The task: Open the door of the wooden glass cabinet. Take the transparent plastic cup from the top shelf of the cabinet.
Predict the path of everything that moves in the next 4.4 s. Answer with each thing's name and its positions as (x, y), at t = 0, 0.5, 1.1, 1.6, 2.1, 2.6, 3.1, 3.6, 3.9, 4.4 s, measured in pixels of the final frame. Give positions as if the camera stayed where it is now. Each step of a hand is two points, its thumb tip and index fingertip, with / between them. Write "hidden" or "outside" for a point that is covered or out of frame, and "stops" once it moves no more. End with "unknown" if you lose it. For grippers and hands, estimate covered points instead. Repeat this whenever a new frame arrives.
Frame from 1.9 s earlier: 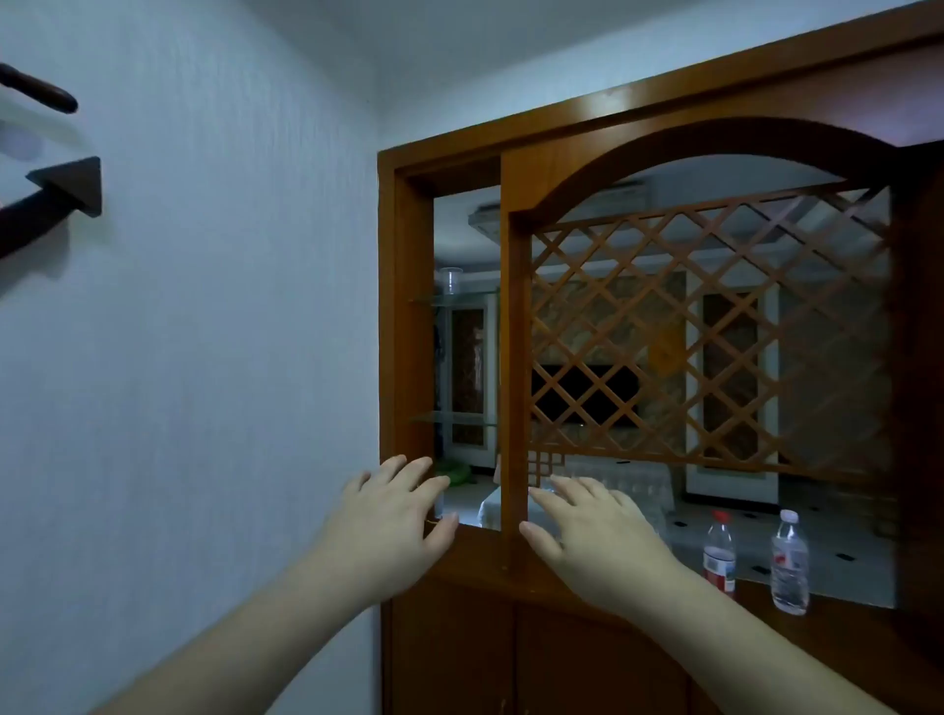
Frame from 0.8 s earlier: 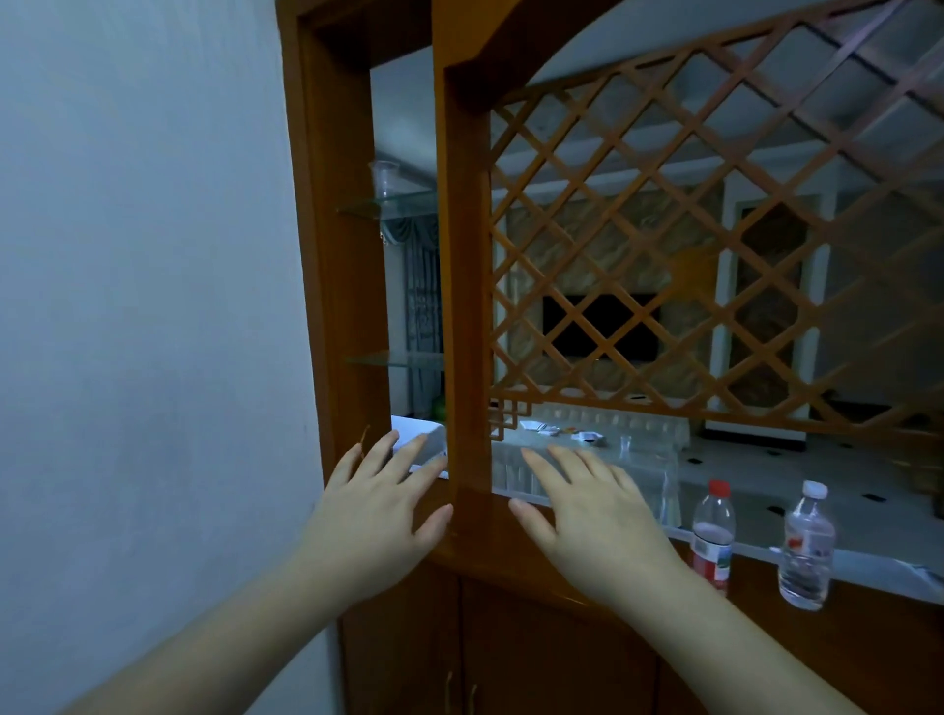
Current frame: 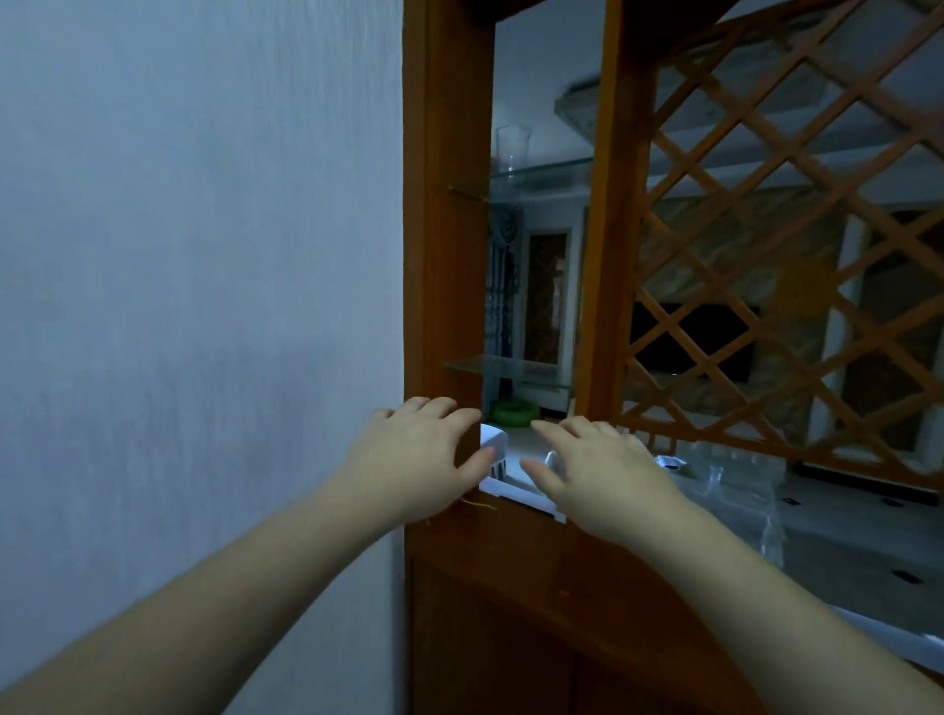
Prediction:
left hand: (498, 443)/(482, 401) (509, 391)/(500, 355) (512, 333)/(500, 314) (472, 286)/(471, 260) (477, 225)/(474, 197) (499, 176)/(495, 144) (501, 170)/(480, 134) (508, 163)/(473, 134) (514, 162)/(485, 137) (523, 181)/(513, 166)
right hand: (520, 455)/(531, 410) (528, 391)/(534, 364) (523, 331)/(523, 306) (482, 280)/(487, 256) (483, 200)/(485, 175) (501, 136)/(514, 111) (499, 115)/(528, 124) (488, 122)/(514, 133) (485, 110)/(513, 116) (507, 118)/(529, 125)

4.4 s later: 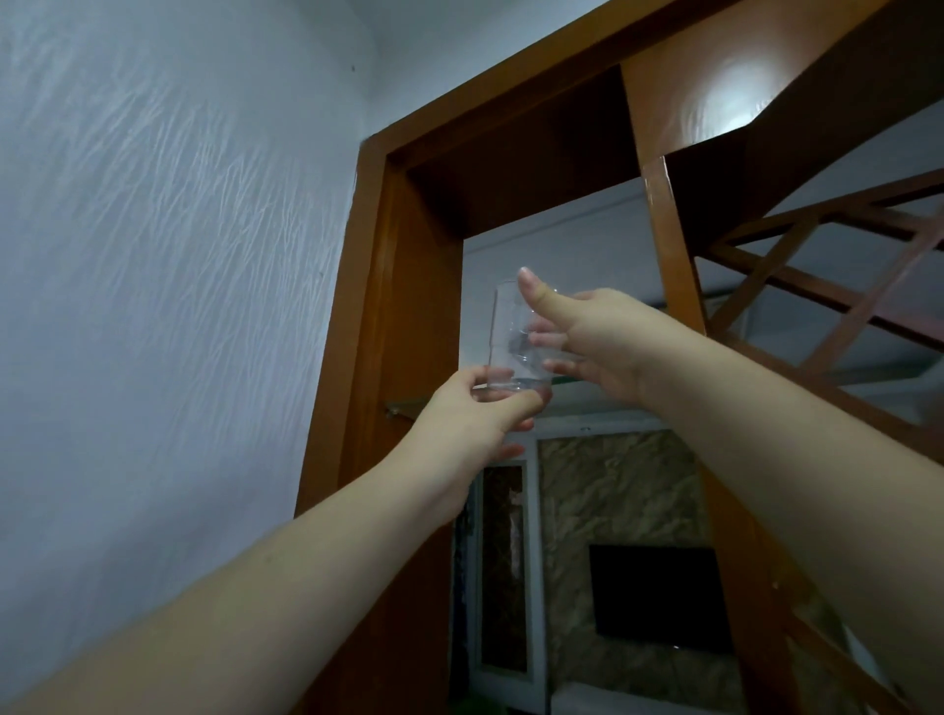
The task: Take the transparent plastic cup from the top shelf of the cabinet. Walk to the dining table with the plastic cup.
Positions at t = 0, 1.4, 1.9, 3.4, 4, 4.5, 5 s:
transparent plastic cup: (521, 338) outside hidden hidden hidden hidden hidden
left hand: (546, 393)/(517, 368) outside unknown
right hand: (513, 278)/(538, 307) outside unknown

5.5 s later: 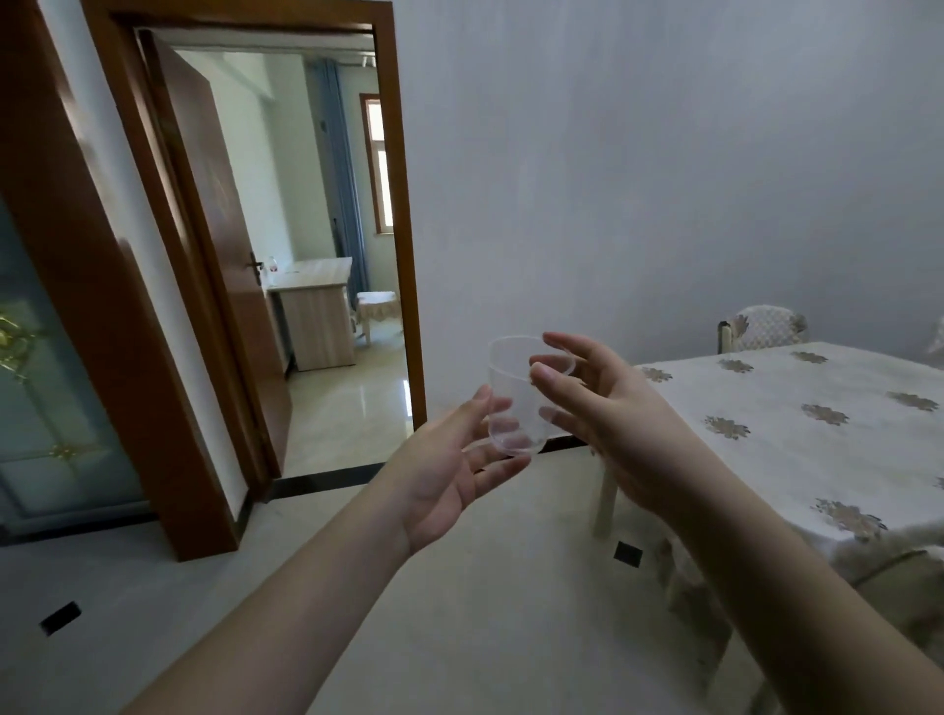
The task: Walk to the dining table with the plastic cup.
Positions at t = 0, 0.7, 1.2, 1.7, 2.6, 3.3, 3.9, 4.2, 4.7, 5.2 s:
transparent plastic cup: (525, 394) (419, 309) (422, 286) (469, 260) (465, 238) (534, 241) (579, 237) (593, 235) (616, 236) (671, 244)
left hand: (491, 386)/(513, 404) (402, 304)/(420, 322) (409, 285)/(424, 300) (457, 261)/(469, 271) (456, 237)/(464, 246) (527, 241)/(533, 248) (573, 236)/(579, 243) (588, 236)/(593, 243) (614, 237)/(617, 243) (672, 246)/(675, 250)
right hand: (534, 374)/(538, 334) (412, 288)/(426, 279) (414, 265)/(429, 264) (468, 241)/(473, 242) (463, 228)/(470, 225) (531, 229)/(540, 228) (578, 228)/(587, 225) (590, 226)/(600, 225) (611, 228)/(623, 226) (665, 234)/(682, 234)

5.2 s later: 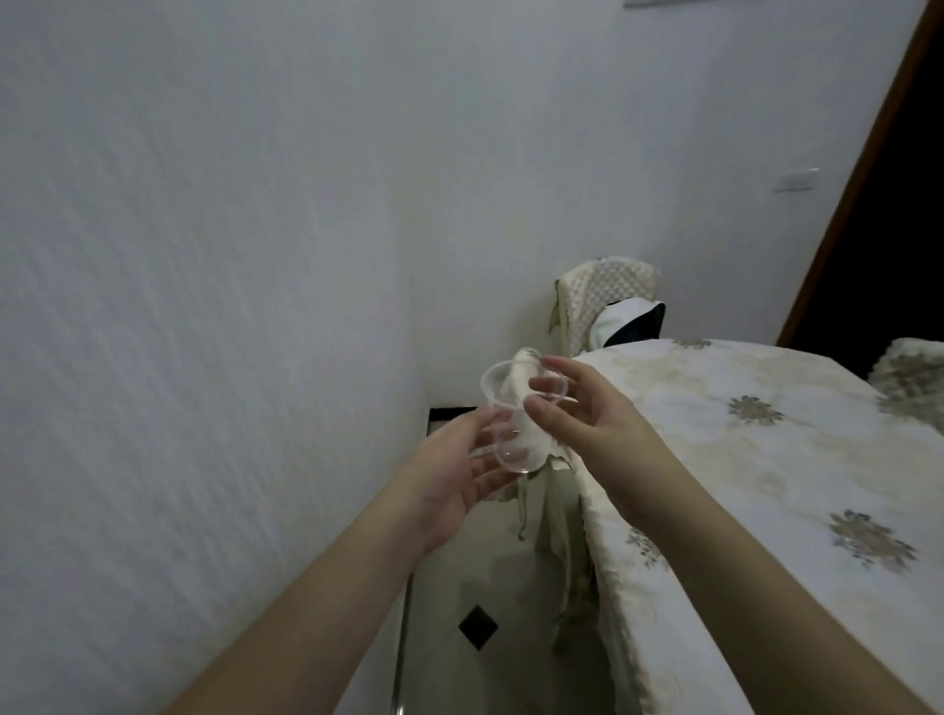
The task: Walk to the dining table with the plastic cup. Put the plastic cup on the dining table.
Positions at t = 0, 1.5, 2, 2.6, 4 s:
transparent plastic cup: (522, 414) (622, 339) (633, 383) (626, 413) (625, 426)
left hand: (502, 412)/(518, 418) (624, 365)/(625, 345) (640, 404)/(646, 379) (629, 429)/(633, 410) (597, 425)/(592, 411)
right hand: (531, 405)/(535, 356) (616, 339)/(643, 326) (625, 390)/(648, 375) (619, 419)/(641, 406) (635, 415)/(644, 420)

